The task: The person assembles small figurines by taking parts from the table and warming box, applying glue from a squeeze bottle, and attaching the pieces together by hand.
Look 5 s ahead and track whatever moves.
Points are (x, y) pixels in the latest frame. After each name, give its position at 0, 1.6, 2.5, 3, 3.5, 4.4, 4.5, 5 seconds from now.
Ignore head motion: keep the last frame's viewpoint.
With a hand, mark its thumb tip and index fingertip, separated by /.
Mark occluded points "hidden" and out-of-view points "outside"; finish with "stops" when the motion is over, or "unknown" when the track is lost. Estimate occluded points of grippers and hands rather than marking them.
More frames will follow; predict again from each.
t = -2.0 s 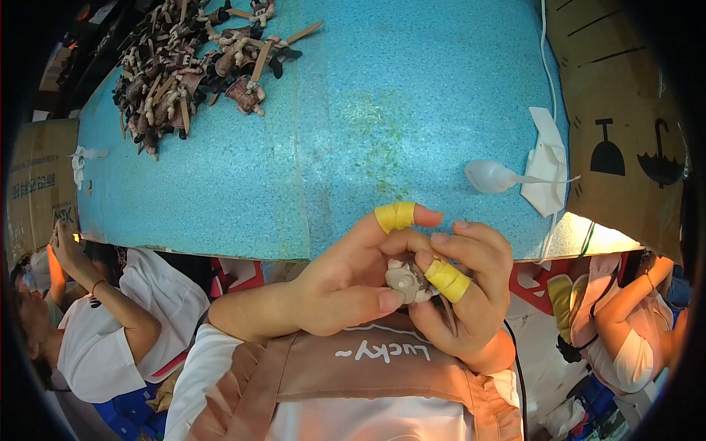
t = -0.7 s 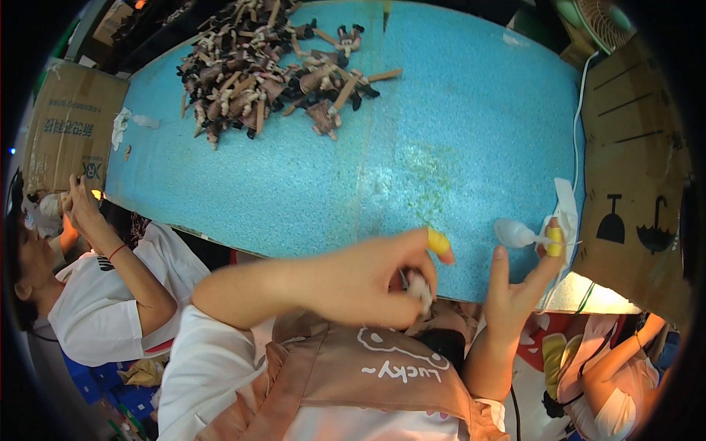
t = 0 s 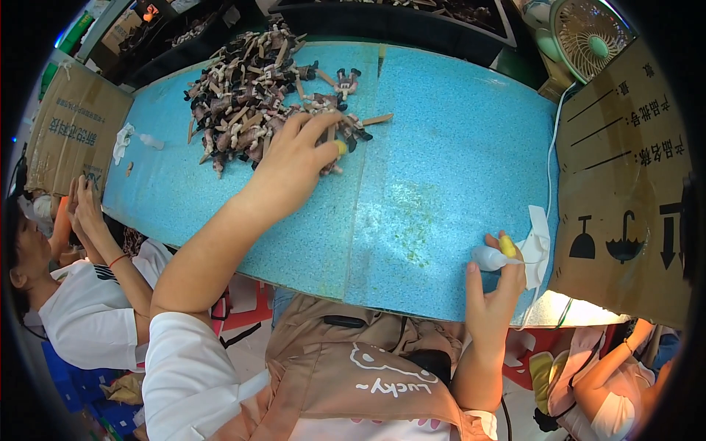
translucent glue squeeze bottle: (489, 258) (463, 383) (464, 382) (472, 382) (480, 386) (477, 384) stops
brown figurine with sword: (329, 161) (433, 297) (434, 297) (437, 302) (429, 299) (423, 297) (424, 295) (426, 290)
left hand: (315, 162)/(337, 149) (427, 317)/(449, 289) (427, 316)/(448, 290) (427, 321)/(450, 294) (420, 315)/(438, 293) (417, 315)/(431, 296) (419, 311)/(430, 292) (421, 311)/(440, 280)
right hand: (477, 269)/(503, 239) (446, 412)/(473, 397) (454, 398)/(476, 397) (458, 411)/(487, 394) (471, 418)/(494, 396) (465, 416)/(490, 393) stops

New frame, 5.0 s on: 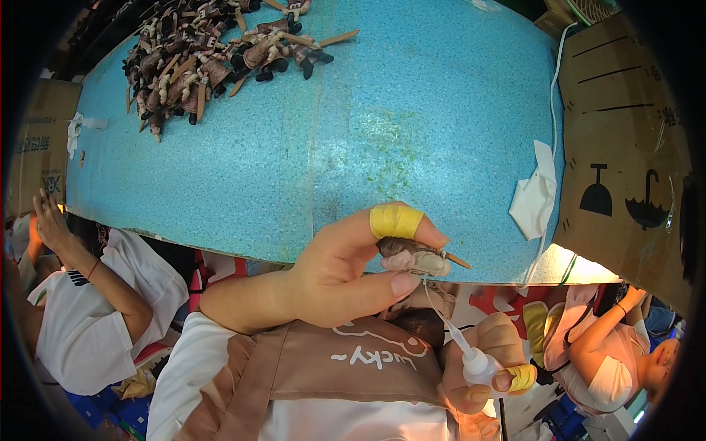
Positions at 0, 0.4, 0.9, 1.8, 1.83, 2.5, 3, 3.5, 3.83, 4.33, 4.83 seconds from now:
translucent glue squeeze bottle: (480, 367) (480, 364) (480, 363) (489, 199) stops
brown figurine with sword: (414, 257) (415, 256) (420, 255) (391, 215) (386, 216) (389, 194) (423, 195) (415, 198) (411, 189) (411, 198) (408, 192)
left hand: (409, 284)/(433, 241) (405, 280)/(437, 239) (412, 282)/(440, 237) (394, 246)/(404, 190) (387, 241)/(397, 186) (382, 201)/(390, 164) (422, 201)/(418, 188) (409, 206)/(417, 181) (406, 192)/(415, 166) (401, 203)/(413, 181) (405, 198)/(402, 179)
right hand: (467, 407)/(492, 378) (469, 401)/(493, 371) (468, 396)/(495, 370) (469, 208)/(493, 190) (469, 209)/(493, 191) (555, 106)/(568, 91) (583, 147)/(589, 135) (595, 95)/(599, 89) (614, 146)/(612, 131) (598, 133)/(597, 132) (586, 148)/(584, 150)

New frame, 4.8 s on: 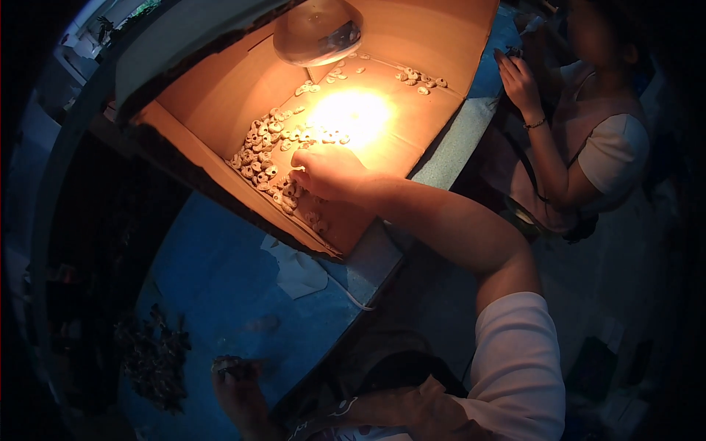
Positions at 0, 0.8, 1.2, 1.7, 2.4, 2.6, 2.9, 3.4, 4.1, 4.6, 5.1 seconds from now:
brown figurine with sword: (232, 366) (258, 377) (269, 395) (271, 391) (280, 394) (275, 397) (279, 397) (284, 394) (274, 379) (281, 382) (281, 388)
small beige collar piece: (299, 169) (274, 299) (266, 391) (270, 385) (290, 395) (279, 400) (282, 400) (287, 400) (268, 370) (274, 371) (275, 377)
left hand: (224, 374)/(229, 362) (255, 389)/(251, 366) (277, 408)/(264, 385) (282, 401)/(264, 379) (278, 405)/(266, 380) (278, 408)/(267, 380) (281, 406)/(267, 381) (284, 402)/(272, 382) (282, 402)/(261, 360) (297, 417)/(274, 365) (287, 420)/(279, 369)
right hand: (302, 169)/(309, 167) (378, 245)/(383, 230) (274, 398)/(262, 387) (280, 396)/(269, 388) (295, 397)/(289, 400) (288, 401)/(280, 400) (293, 397)/(275, 380) (297, 393)/(282, 377) (296, 406)/(265, 368) (298, 410)/(270, 360) (298, 423)/(274, 371)

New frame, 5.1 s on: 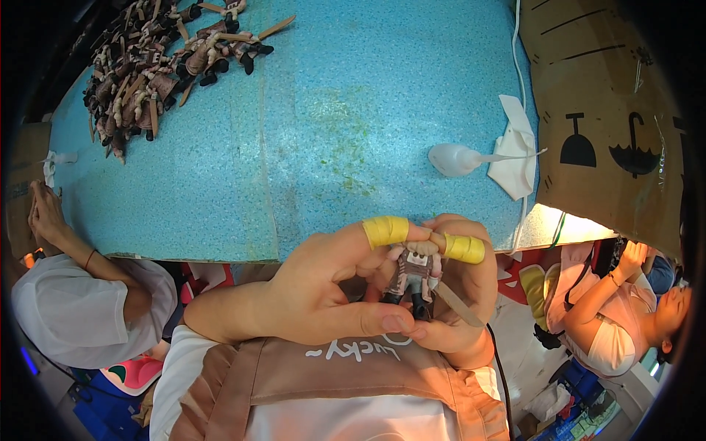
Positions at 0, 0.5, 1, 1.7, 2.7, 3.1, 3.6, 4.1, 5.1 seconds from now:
brown figurine with sword: (415, 271) (416, 266) (424, 274) (419, 280) (421, 272) (424, 271) (404, 273) (390, 278) (348, 274)
small beige collar piece: (420, 248) (421, 244) (431, 251) (429, 256) (427, 248) (433, 247) (392, 277) (377, 284) (344, 284)
left hand: (396, 331)/(414, 233) (399, 324)/(412, 227) (393, 339)/(418, 232) (393, 341)/(423, 235) (394, 346)/(424, 225) (396, 341)/(428, 218) (387, 289)/(412, 187) (379, 297)/(409, 195) (354, 276)/(372, 204)
right hand: (390, 335)/(431, 240) (396, 320)/(434, 232) (399, 342)/(441, 237) (400, 343)/(431, 241) (408, 343)/(430, 230) (398, 351)/(438, 231) (400, 282)/(414, 247) (396, 280)/(403, 249) (440, 197)/(517, 146)

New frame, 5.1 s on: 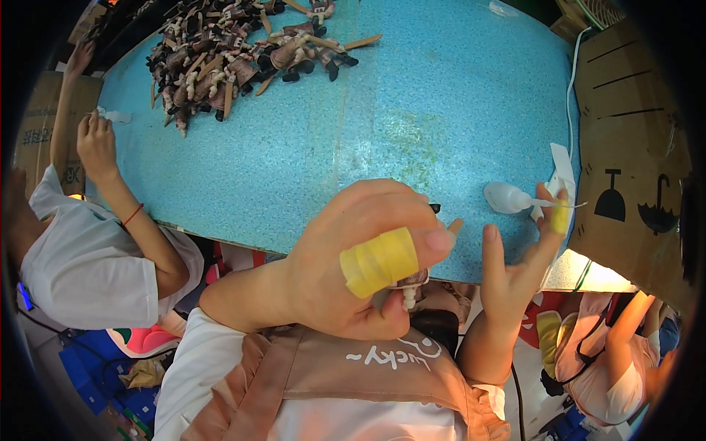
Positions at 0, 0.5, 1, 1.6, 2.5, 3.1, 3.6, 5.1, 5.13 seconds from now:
translucent glue squeeze bottle: (507, 198) (505, 200) (499, 206) (501, 210) (524, 232) (498, 380) (483, 379) (493, 385) (493, 386)
brown figurine with sword: (408, 282) (376, 71) outside hidden hidden hidden hidden hidden hidden
brown figurine with sword: (287, 52) (287, 52) (287, 52) (289, 60) (292, 72) (455, 248) (465, 259) (453, 250) (452, 252)
right hand: (487, 229)/(560, 193) (475, 213)/(523, 175) (481, 215)/(503, 197) (481, 221)/(505, 202) (503, 237)/(520, 217) (484, 407)/(525, 376) (463, 404)/(487, 387) (472, 415)/(499, 398) (473, 416)/(499, 399)

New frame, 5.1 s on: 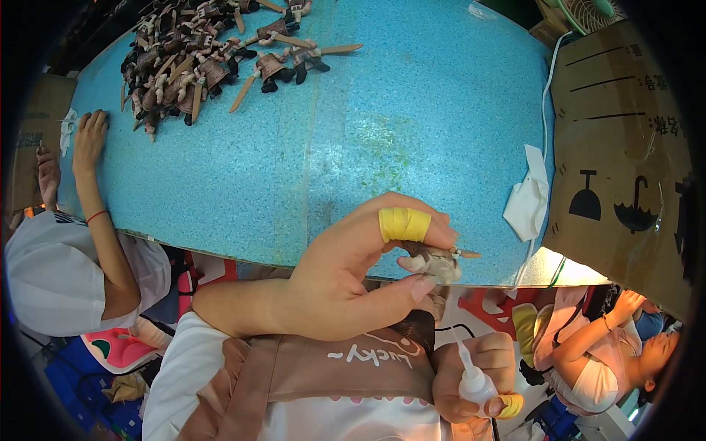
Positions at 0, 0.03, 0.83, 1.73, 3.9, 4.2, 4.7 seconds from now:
translucent glue squeeze bottle: (477, 386) (477, 386) (478, 373) (477, 370) (469, 196) stops
brown figurine with sword: (431, 261) (430, 263) (426, 274) (429, 256) (427, 265) (445, 284) (441, 291)
small beige collar piece: hidden hidden hidden hidden hidden (523, 293) (494, 294)
left hand: (415, 287)/(443, 248) (415, 288)/(443, 248) (408, 291)/(436, 260) (417, 283)/(446, 235) (420, 290)/(434, 242) (435, 308)/(459, 268) (428, 312)/(449, 271)
right hand: (459, 414)/(483, 395) (459, 415)/(484, 396) (471, 395)/(496, 384) (464, 409)/(492, 382) (616, 280)/(623, 268) (531, 313)/(541, 291) (478, 307)/(498, 282)

